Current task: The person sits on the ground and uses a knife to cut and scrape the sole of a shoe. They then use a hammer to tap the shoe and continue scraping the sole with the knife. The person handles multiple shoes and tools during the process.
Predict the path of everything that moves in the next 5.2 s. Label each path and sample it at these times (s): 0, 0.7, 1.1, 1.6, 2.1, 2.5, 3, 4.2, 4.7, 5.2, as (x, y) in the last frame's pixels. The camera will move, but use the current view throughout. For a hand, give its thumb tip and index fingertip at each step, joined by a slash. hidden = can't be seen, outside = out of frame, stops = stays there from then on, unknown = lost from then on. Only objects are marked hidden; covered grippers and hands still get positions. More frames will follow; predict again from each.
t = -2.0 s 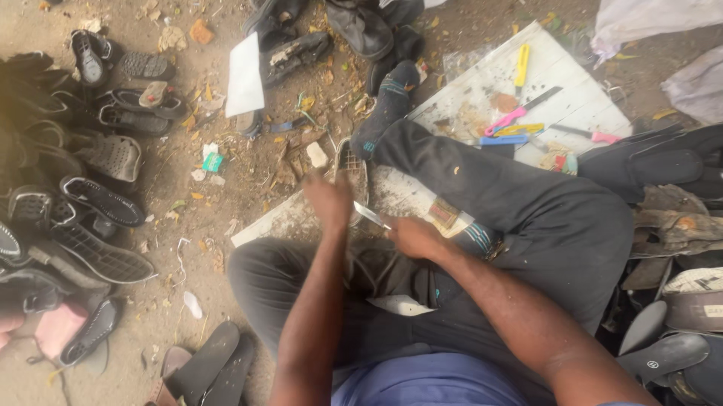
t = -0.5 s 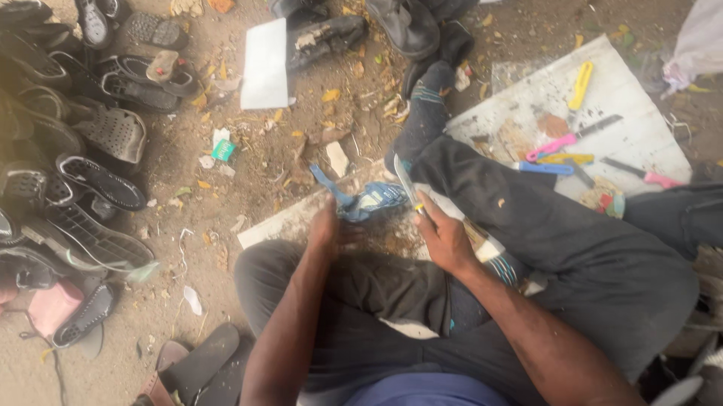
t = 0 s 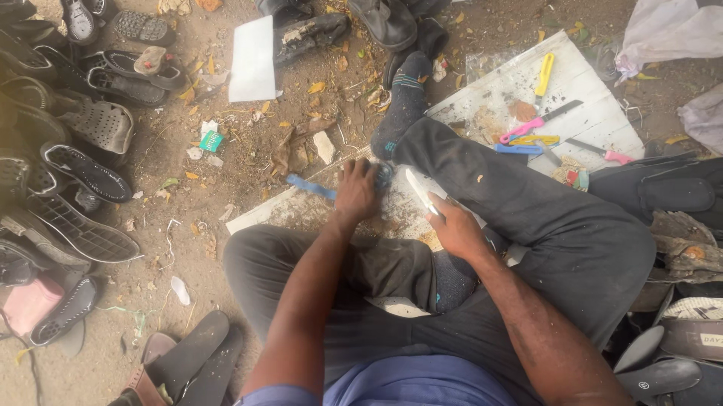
knife with shiny steel blade: (423, 194) (407, 190) (409, 189) (416, 203) (393, 175) (401, 180) (396, 189) (399, 189) (396, 181) (398, 177)
left hand: (389, 192)/(382, 170) (385, 179)/(379, 172) (385, 177)/(380, 170) (385, 178)/(380, 179) (385, 177)/(380, 177) (387, 170)/(380, 175) (382, 172)/(378, 176) (384, 179)/(378, 180) stops
right hand: (428, 215)/(430, 193) (416, 209)/(414, 190) (422, 208)/(417, 190) (432, 222)/(423, 201) (408, 198)/(401, 177) (413, 204)/(409, 180) (402, 208)/(402, 186) (415, 220)/(407, 192) (410, 207)/(403, 185) (410, 205)/(406, 183)

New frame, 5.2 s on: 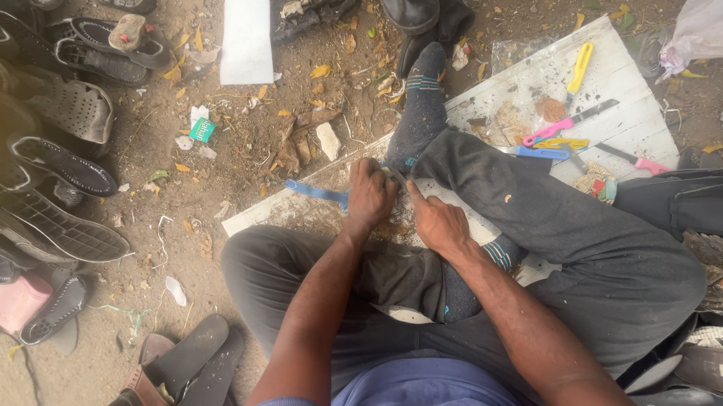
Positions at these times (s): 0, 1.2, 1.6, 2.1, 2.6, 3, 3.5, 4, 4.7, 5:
knife with shiny steel blade: (403, 177) (401, 180) (403, 182) (395, 194) (395, 202) (376, 241) (422, 224) (395, 190) (371, 168) (371, 173)
blue denim sandal upper with strap: (387, 176) (387, 170) (387, 171) (380, 175) (380, 172) (374, 186) (382, 182) (372, 187) (367, 181) (375, 170)
left hand: (391, 178)/(385, 181) (388, 178)/(383, 176) (385, 175)/(384, 178) (385, 176)/(384, 178) (383, 174)/(385, 179) (356, 159)/(362, 164) (370, 184)/(377, 160) (355, 157)/(352, 159) (350, 155)/(351, 149) (346, 151)/(343, 149)
right hand: (417, 208)/(412, 183) (409, 211)/(409, 183) (412, 215)/(412, 190) (398, 209)/(397, 189) (403, 221)/(402, 192) (382, 243)/(381, 215) (432, 239)/(420, 214) (406, 212)/(400, 183) (379, 190)/(377, 162) (383, 208)/(379, 180)

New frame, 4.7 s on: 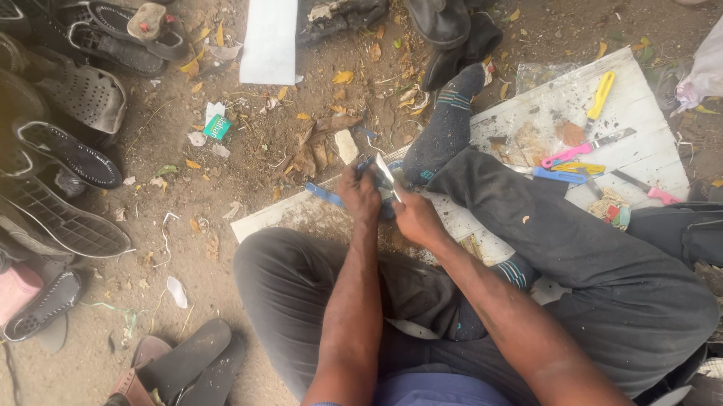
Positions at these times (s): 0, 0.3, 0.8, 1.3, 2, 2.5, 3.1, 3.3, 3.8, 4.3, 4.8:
knife with shiny steel blade: (389, 177) (389, 181) (372, 179) (459, 191) (415, 194) (412, 188) (400, 171) (407, 195) (394, 165) (410, 222) (379, 159)
blue denim sandal upper with strap: (384, 189) (392, 179) (394, 179) (396, 182) (401, 171) (403, 164) (400, 165) (400, 167) (402, 165) (397, 174) (400, 164)
left hand: (369, 163)/(369, 157) (365, 159)/(362, 157) (341, 161)/(338, 161) (394, 202)/(389, 182) (399, 183)/(394, 186) (399, 183)/(394, 185) (399, 184)/(392, 188) (400, 183)/(393, 189) (393, 184)/(387, 187) (360, 156)/(355, 157) (379, 177)/(377, 177)
right hand: (396, 199)/(395, 171) (399, 217)/(397, 189) (383, 212)/(382, 188) (461, 222)/(468, 194) (426, 217)/(422, 191) (420, 221)/(422, 193) (410, 207)/(411, 180) (411, 230)/(415, 197) (403, 215)/(409, 186) (419, 248)/(416, 216) (392, 192)/(392, 169)

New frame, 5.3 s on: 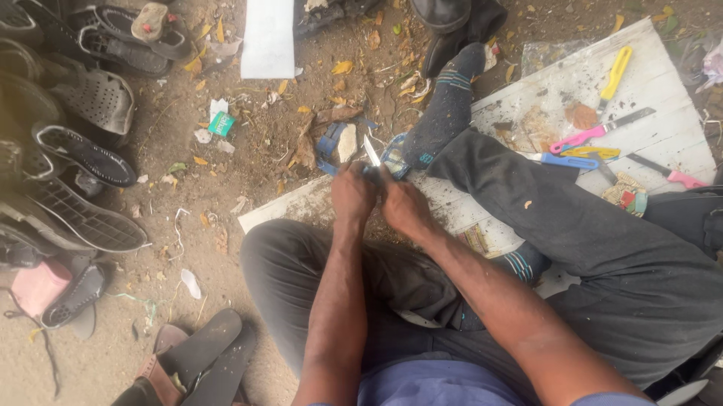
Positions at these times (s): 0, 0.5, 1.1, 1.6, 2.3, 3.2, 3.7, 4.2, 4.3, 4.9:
knife with shiny steel blade: (373, 155) (386, 192) (406, 220) (410, 211) (414, 208) (401, 209) (406, 210) (432, 195) (436, 201) (410, 229)
blue denim sandal upper with strap: (393, 158) (392, 171) (389, 175) (389, 175) (389, 175) hidden hidden hidden hidden hidden
worn black shoe with torn lining: (332, 9) (332, 9) (332, 9) (332, 9) (332, 9) (332, 9) (348, 0) (372, 153) (373, 163) (366, 165)
bunch of white, brown and blue shoe scraps: (343, 142) (343, 142) (337, 141) (347, 136) (496, 152) hidden hidden hidden hidden hidden
left hand: (369, 171)/(367, 171) (368, 178)/(363, 175) (356, 135)/(322, 103) (357, 136)/(344, 123) (506, 171)/(499, 143) (337, 47)/(321, 35) (352, 8)/outside (378, 183)/(359, 178) (376, 184)/(350, 172) (376, 180)/(364, 176)
right hand: (388, 192)/(386, 161) (401, 228)/(396, 201) (424, 253)/(421, 219) (420, 240)/(419, 209) (429, 240)/(426, 214) (413, 236)/(413, 204) (417, 234)/(418, 204) (432, 223)/(441, 196) (437, 229)/(444, 203) (419, 260)/(422, 227)

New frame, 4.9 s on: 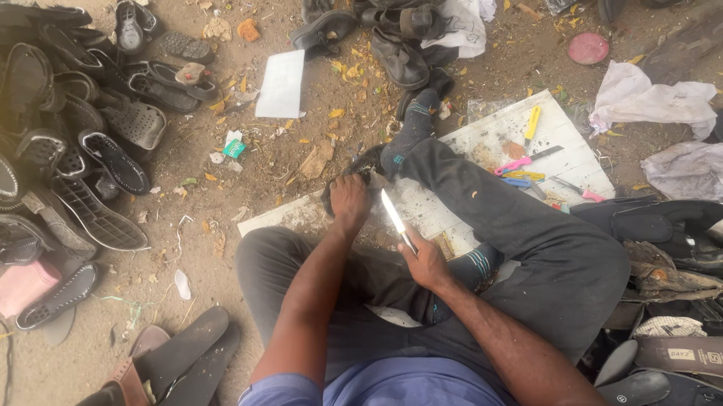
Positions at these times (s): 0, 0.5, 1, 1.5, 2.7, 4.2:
knife with shiny steel blade: (395, 218) (401, 208) (361, 174) (364, 177) (380, 205) (438, 233)
worn black shoe with torn lining: (359, 174) (361, 170) (363, 168) (365, 168) (371, 171) (430, 187)
left hand: (367, 185)/(357, 182) (361, 199)/(356, 180) (371, 192)/(362, 189) (366, 190)/(362, 192) (371, 190)/(368, 190) (438, 189)/(439, 192)
right hand: (401, 244)/(405, 218) (406, 233)/(411, 209) (374, 193)/(377, 179) (383, 201)/(381, 184) (388, 212)/(386, 224) (433, 238)/(434, 242)

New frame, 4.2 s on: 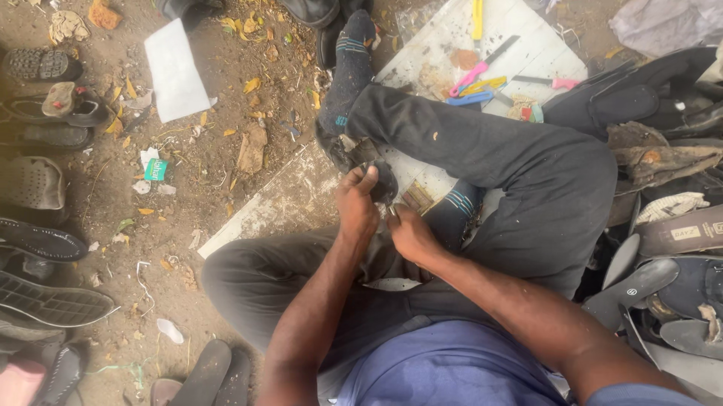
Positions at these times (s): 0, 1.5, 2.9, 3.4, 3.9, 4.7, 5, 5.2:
knife with shiny steel blade: (392, 210) (389, 190) (358, 184) (348, 189) (349, 186) (350, 217) (354, 215) (362, 192)
worn black shoe with torn lining: (364, 167) (371, 164) (326, 175) (322, 170) (321, 167) (314, 164) (327, 158) (322, 148)
left hand: (373, 167)/(375, 169) (364, 187)/(369, 181) (336, 161)/(336, 158) (319, 163)/(326, 160) (311, 156)/(318, 152) (290, 158)/(294, 157) (349, 180)/(309, 152) (349, 162)/(308, 149)
right hand: (389, 218)/(391, 220) (393, 215)/(400, 207) (362, 195)/(362, 194) (351, 195)/(351, 195) (348, 189)/(350, 189) (354, 224)/(355, 225) (357, 221)/(362, 221) (361, 196)/(368, 200)

